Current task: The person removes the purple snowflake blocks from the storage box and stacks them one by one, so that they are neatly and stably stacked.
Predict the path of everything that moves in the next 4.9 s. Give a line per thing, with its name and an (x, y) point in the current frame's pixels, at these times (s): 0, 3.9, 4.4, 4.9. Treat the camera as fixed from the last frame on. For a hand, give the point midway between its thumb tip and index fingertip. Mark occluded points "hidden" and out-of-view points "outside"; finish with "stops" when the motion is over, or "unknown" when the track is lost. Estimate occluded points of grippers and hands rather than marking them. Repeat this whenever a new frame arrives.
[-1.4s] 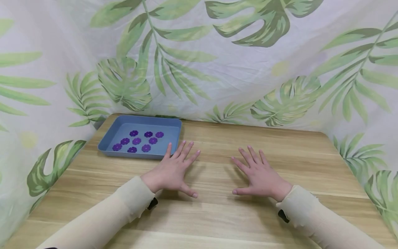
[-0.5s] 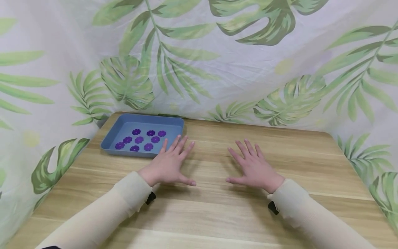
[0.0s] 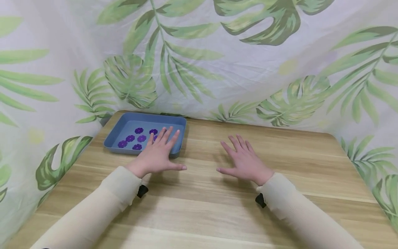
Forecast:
blue plastic storage tray: (146, 133) (209, 163) (216, 165) (216, 164)
left hand: (172, 148) (164, 166) (170, 168) (171, 168)

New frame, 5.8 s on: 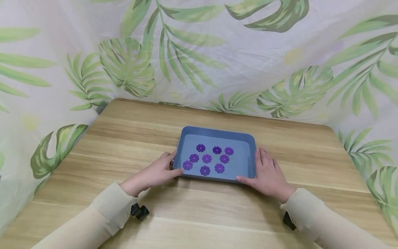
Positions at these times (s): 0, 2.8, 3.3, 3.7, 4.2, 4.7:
purple snowflake block: (188, 165) (192, 166) (197, 155) (193, 144) (177, 134) (165, 136)
left hand: (170, 159) (180, 162) (184, 152) (178, 145) (164, 136) (152, 137)

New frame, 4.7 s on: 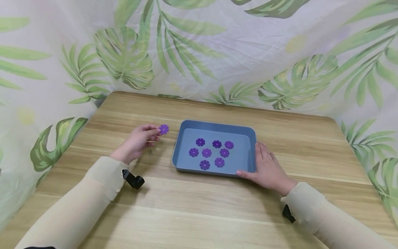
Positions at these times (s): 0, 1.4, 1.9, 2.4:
purple snowflake block: (164, 129) (144, 138) stops
left hand: (151, 131) (131, 138) (130, 140) (129, 141)

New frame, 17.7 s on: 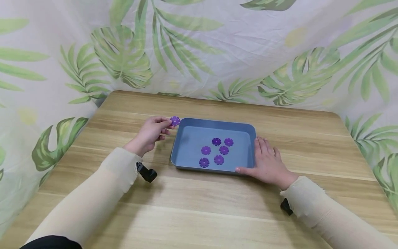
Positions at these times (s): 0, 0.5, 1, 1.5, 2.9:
purple snowflake block: hidden (154, 120) (141, 126) (139, 136) (142, 138)

